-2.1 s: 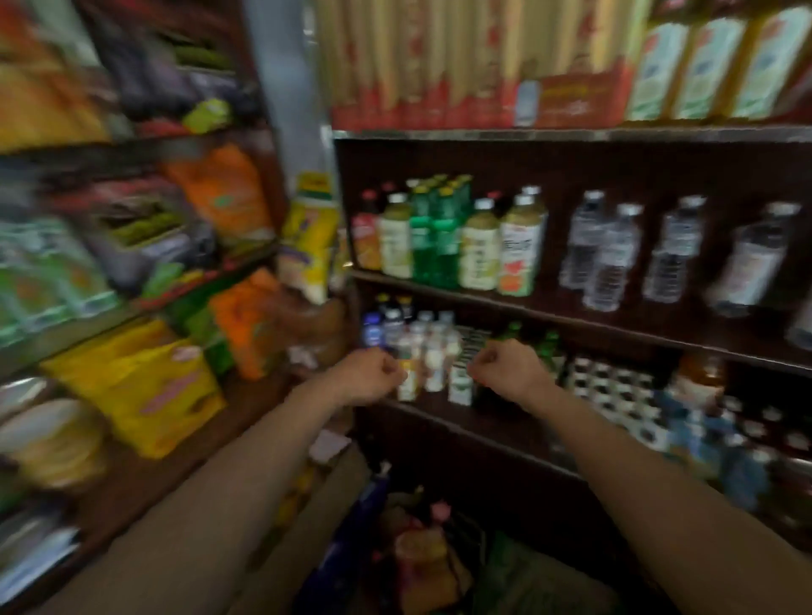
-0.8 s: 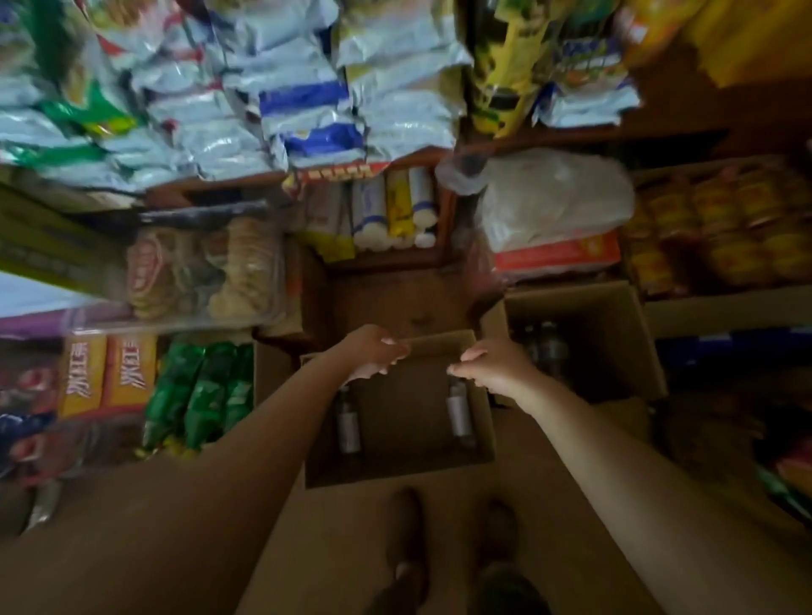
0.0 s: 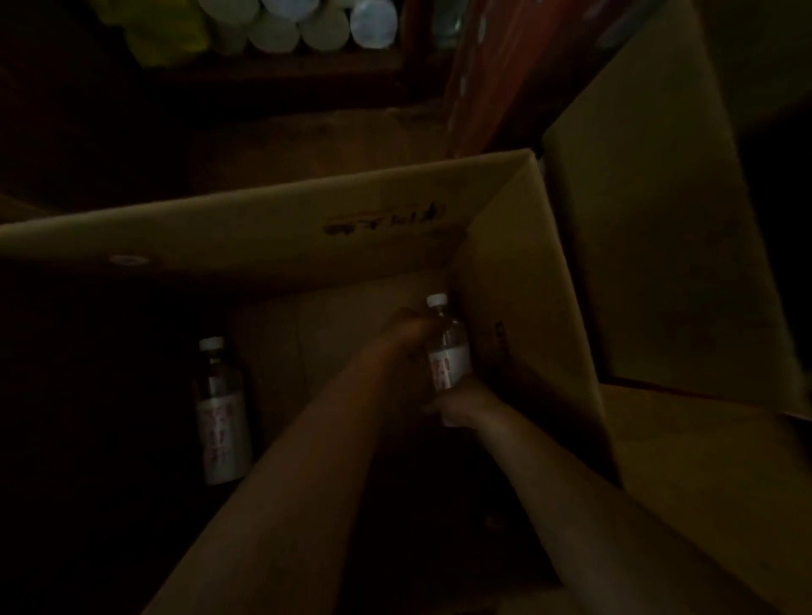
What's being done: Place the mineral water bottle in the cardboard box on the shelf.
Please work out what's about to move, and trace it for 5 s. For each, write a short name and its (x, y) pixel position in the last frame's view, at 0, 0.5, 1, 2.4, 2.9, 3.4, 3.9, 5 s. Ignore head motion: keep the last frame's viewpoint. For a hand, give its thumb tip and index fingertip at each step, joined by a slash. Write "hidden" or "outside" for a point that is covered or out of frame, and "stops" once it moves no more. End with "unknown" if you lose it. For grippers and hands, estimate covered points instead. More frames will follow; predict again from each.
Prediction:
clear water bottle with red-lettered white label: (458, 374) (428, 358) (409, 368) hidden hidden hidden hidden hidden

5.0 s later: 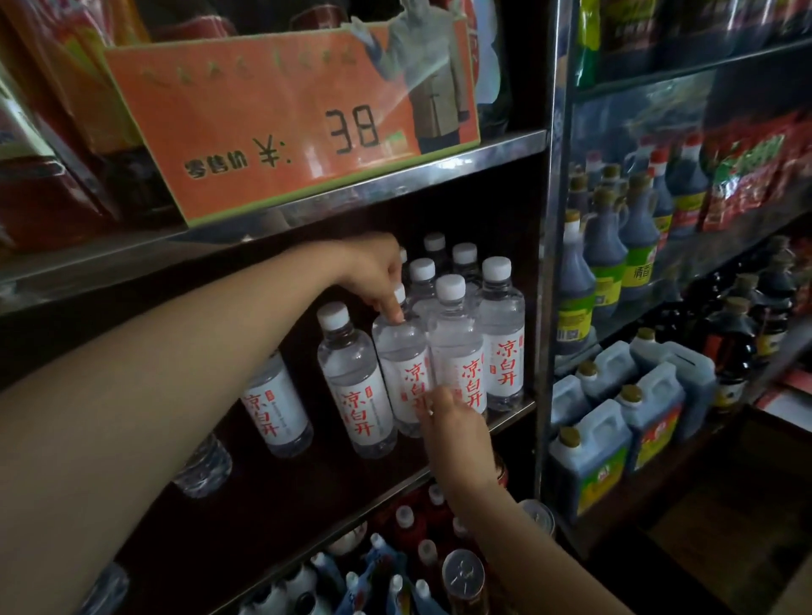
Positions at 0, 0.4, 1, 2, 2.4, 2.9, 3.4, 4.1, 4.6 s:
clear water bottle with red-lettered white label: (357, 385) (357, 385) (357, 385) (388, 373) (386, 354) (379, 363) (359, 409) hidden hidden
clear water bottle with red-lettered white label: (405, 364) (387, 343) (378, 337) (367, 330) (367, 330) (367, 330) (367, 330) hidden hidden
left hand: (405, 320)/(389, 300) (384, 302)/(374, 280) (365, 302)/(361, 273) (385, 338)/(385, 326) (389, 319)/(379, 313) (383, 322)/(357, 329) outside unknown
right hand: (427, 406)/(426, 400) (411, 406)/(399, 369) (384, 420)/(403, 381) (385, 415)/(408, 380) (390, 389)/(412, 379) (385, 403)/(409, 374) outside/(228, 566) unknown

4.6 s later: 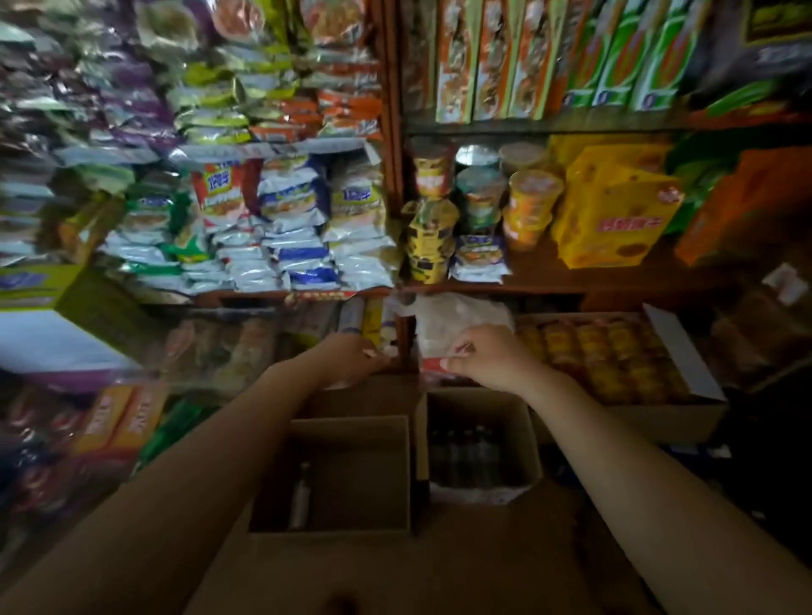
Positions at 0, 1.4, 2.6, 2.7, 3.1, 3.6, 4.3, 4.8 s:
clear water bottle with red-lettered white label: (301, 498) (305, 502) (353, 396) (362, 369) (512, 286) hidden hidden hidden
left hand: (391, 356)/(384, 359) (315, 474)/(313, 467) (364, 357)/(363, 364) (377, 329)/(376, 334) (560, 224)/(553, 236) unknown
right hand: (437, 359)/(457, 362) (301, 514)/(309, 510) (344, 428)/(353, 416) (355, 403)/(364, 390) (487, 339)/(508, 325) outside unknown

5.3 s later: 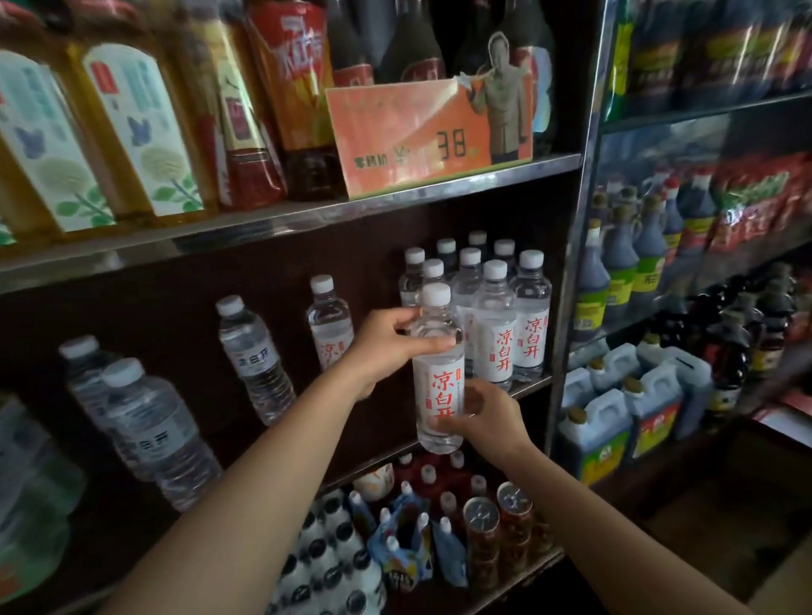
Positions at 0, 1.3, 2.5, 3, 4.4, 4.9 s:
clear water bottle with red-lettered white label: (439, 373) (457, 334) hidden hidden hidden hidden
left hand: (455, 343)/(444, 317) (470, 337)/(442, 300) unknown
right hand: (429, 423)/(446, 394) (456, 383)/(479, 369) unknown

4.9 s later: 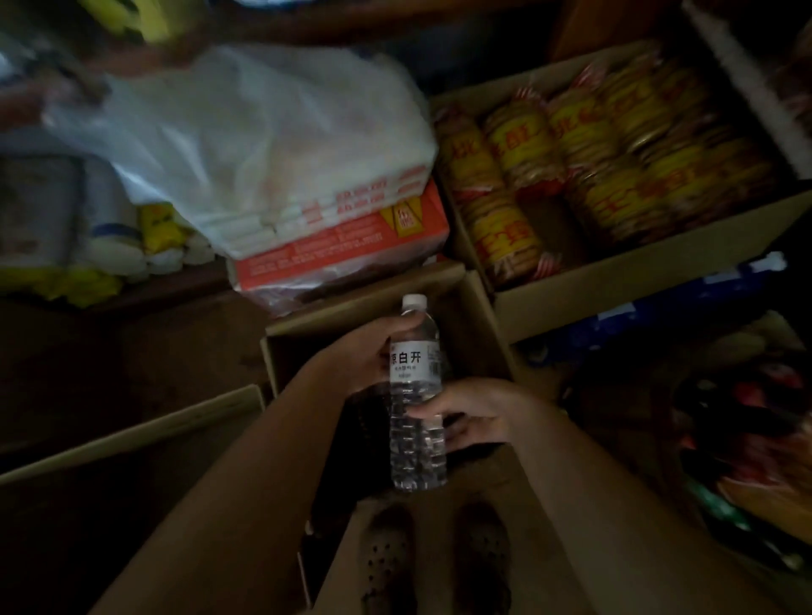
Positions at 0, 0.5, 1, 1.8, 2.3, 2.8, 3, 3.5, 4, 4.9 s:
ribbed water bottle with black-lettered label: (416, 393) outside hidden hidden hidden hidden hidden hidden hidden hidden

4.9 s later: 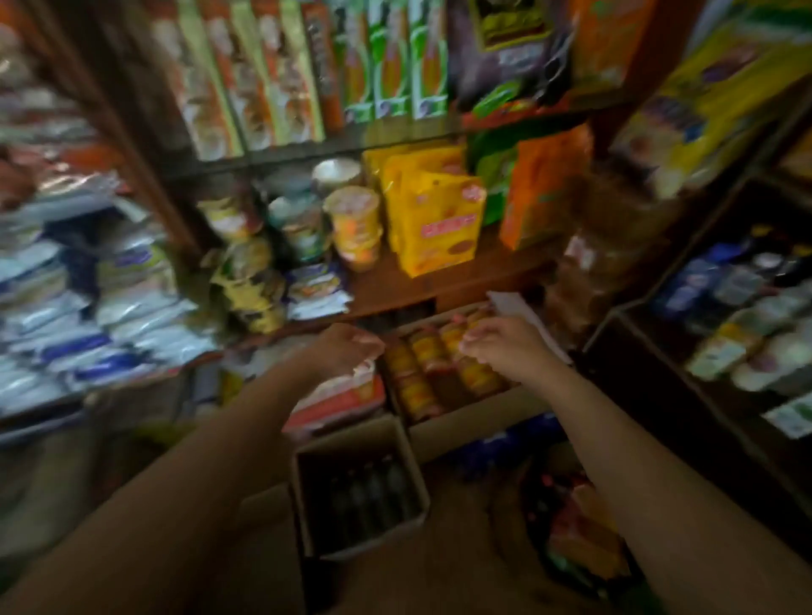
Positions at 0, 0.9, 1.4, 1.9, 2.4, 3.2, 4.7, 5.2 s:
ribbed water bottle with black-lettered label: hidden (374, 489) (375, 490) (376, 491) (373, 429) outside outside outside
left hand: (377, 348)/(382, 353) (363, 462)/(363, 459) unknown
right hand: (451, 341)/(456, 343) (372, 498)/(383, 475) unknown

